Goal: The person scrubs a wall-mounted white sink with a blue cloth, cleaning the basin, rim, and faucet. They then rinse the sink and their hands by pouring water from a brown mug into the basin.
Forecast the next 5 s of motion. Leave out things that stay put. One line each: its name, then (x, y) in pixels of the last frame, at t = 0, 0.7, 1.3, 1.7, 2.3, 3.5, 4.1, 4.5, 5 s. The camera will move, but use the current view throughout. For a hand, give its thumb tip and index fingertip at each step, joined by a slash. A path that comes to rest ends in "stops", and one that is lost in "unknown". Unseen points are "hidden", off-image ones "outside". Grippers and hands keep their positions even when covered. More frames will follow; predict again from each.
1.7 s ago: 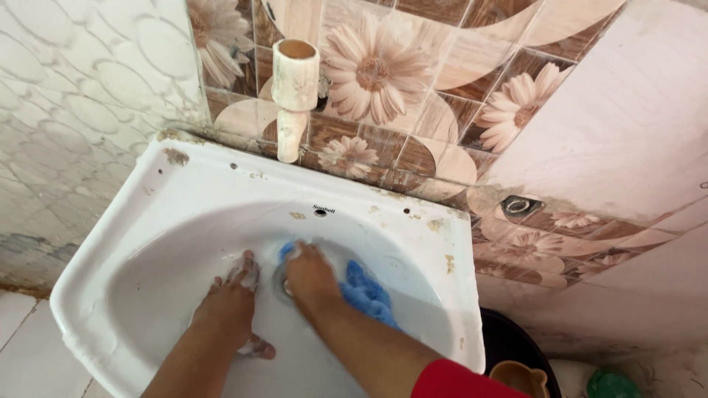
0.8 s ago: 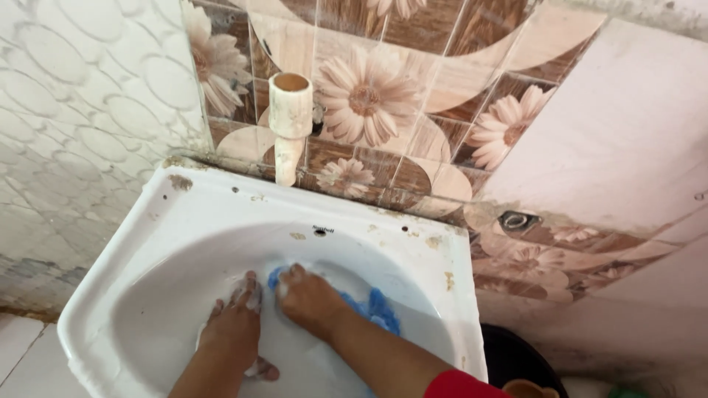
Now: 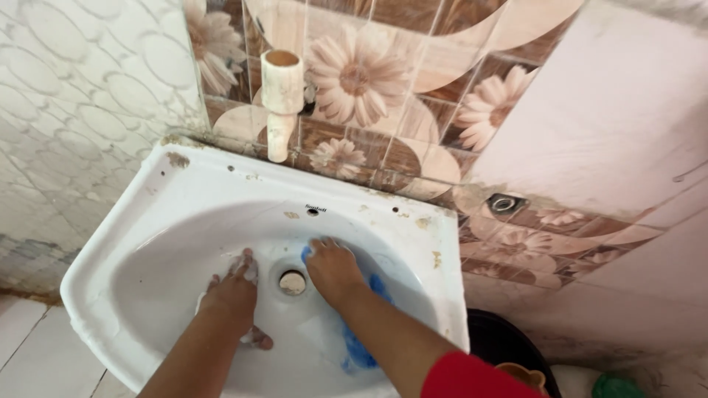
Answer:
blue mesh scrubbing cloth: (365, 304) (275, 234) (312, 235) (281, 208) (231, 225) (233, 226) (243, 223) (254, 230) (281, 236)
left hand: (262, 351)/(250, 258) (295, 278)/(283, 226) (326, 259)/(316, 192) (143, 222)/(138, 182) (149, 208)/(142, 167) (144, 200)/(135, 160) (149, 193)/(142, 153) (149, 193)/(150, 150) (147, 197)/(172, 145)
right hand: (318, 265)/(316, 262) (323, 152)/(321, 147) (296, 161)/(323, 129) (264, 213)/(277, 183) (176, 196)/(170, 170) (235, 177)/(222, 153) (265, 193)/(260, 165) (283, 187)/(287, 168) (320, 212)/(309, 185)

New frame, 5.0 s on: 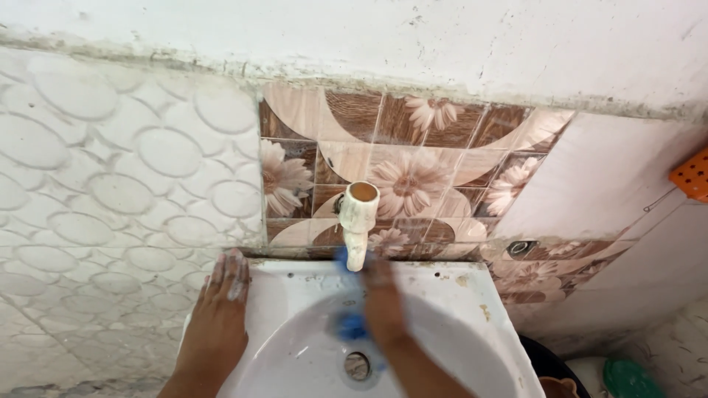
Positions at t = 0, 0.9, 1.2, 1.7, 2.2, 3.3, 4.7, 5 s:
blue mesh scrubbing cloth: (350, 318) (350, 319) (375, 321) (339, 328) (324, 263) (430, 332) (437, 330) (416, 327)
left hand: (228, 315)/(244, 259) (233, 306)/(250, 254) (229, 306)/(247, 255) (228, 309)/(247, 258) (270, 297)/(286, 261) (350, 285)/(353, 290) (347, 288)/(350, 293) (344, 291)/(348, 294)
right hand: (381, 289)/(362, 264) (315, 292)/(294, 265) (403, 291)/(388, 267) (360, 291)/(344, 269) (350, 298)/(329, 270) (443, 295)/(440, 273) (445, 282)/(438, 271) (431, 291)/(421, 276)

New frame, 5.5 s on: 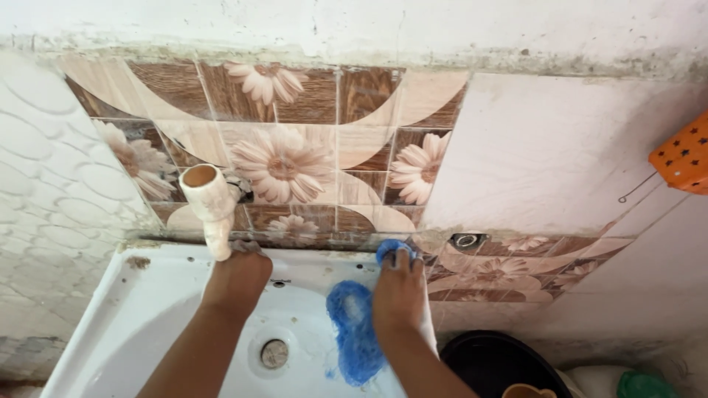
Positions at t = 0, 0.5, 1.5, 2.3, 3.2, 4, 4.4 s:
blue mesh scrubbing cloth: (354, 321) (291, 330) (120, 244) (184, 149) (170, 165) (212, 200) (235, 216)
left hand: (248, 273)/(253, 276) (247, 284)/(251, 272) (126, 183)/(140, 161) (229, 187)/(221, 161) (227, 199)/(215, 166) (249, 210)/(240, 180) (253, 212)/(251, 191)
right hand: (387, 278)/(383, 267) (304, 287)/(275, 263) (39, 234)/(123, 199) (213, 202)/(204, 135) (191, 203)/(188, 156) (190, 171)/(210, 172) (226, 167)/(236, 170)

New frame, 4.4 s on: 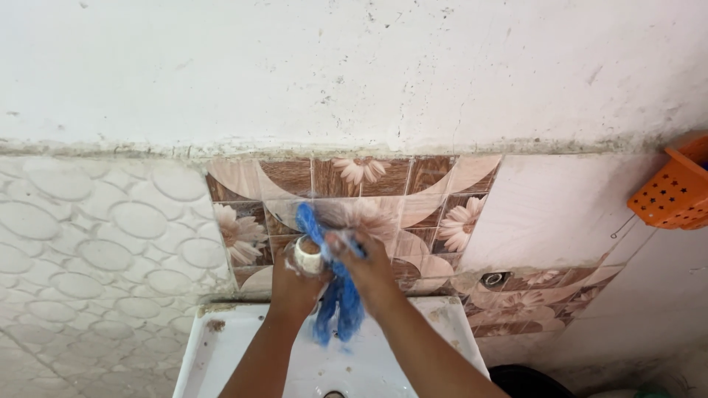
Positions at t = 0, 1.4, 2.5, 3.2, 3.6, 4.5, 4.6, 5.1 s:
blue mesh scrubbing cloth: (334, 276) (295, 258) (337, 272) (339, 302) (333, 316) (341, 318) (338, 335) (336, 319)
left hand: (331, 271)/(327, 253) (327, 261)/(319, 247) (305, 249)/(296, 229) (312, 247)/(310, 232) (309, 245)/(312, 233) stops
right hand: (329, 238)/(329, 238) (299, 276)/(293, 241) (327, 268)/(335, 253) (328, 266)/(329, 250) (331, 291)/(317, 274) (339, 287)/(329, 270) (325, 293)/(313, 281) (338, 281)/(335, 269)

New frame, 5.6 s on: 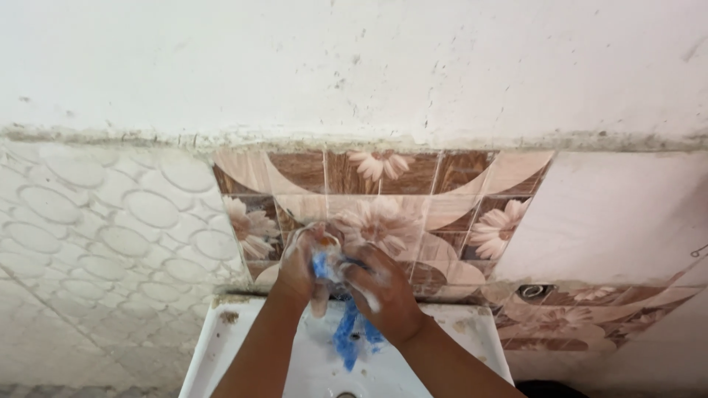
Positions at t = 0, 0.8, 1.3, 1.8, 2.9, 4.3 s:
blue mesh scrubbing cloth: (350, 323) (365, 335) (366, 346) (339, 349) (343, 335) (338, 336)
left hand: (313, 233)/(327, 233) (310, 221)/(325, 224) (320, 228)/(334, 235) (317, 227)/(330, 232) (306, 249)/(306, 232) (308, 249)/(304, 236)
right hand: (351, 284)/(343, 269) (347, 298)/(336, 289) (365, 292)/(354, 274) (339, 298)/(337, 282) (354, 268)/(356, 260) (350, 276)/(357, 270)

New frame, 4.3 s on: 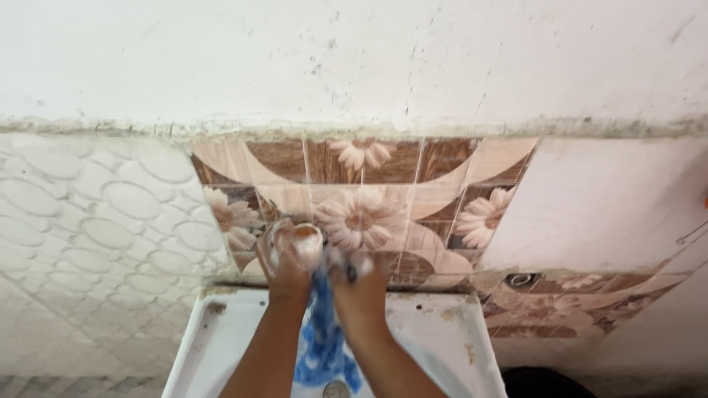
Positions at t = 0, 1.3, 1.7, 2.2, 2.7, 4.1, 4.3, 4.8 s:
blue mesh scrubbing cloth: (322, 326) (320, 303) (328, 303) (336, 295) (317, 296) (333, 300) (284, 314) (167, 326)
left hand: (292, 238)/(287, 226) (295, 233)/(290, 222) (293, 234)/(289, 221) (293, 239)/(273, 228) (280, 225)/(291, 237) (292, 234)/(276, 222) (283, 229)/(283, 208) (179, 264)/(176, 249)
right hand: (333, 264)/(341, 259) (335, 262)/(341, 253) (334, 250)/(341, 234) (333, 243)/(331, 225) (334, 254)/(337, 232) (357, 256)/(357, 232) (318, 253)/(313, 215) (294, 213)/(298, 174)

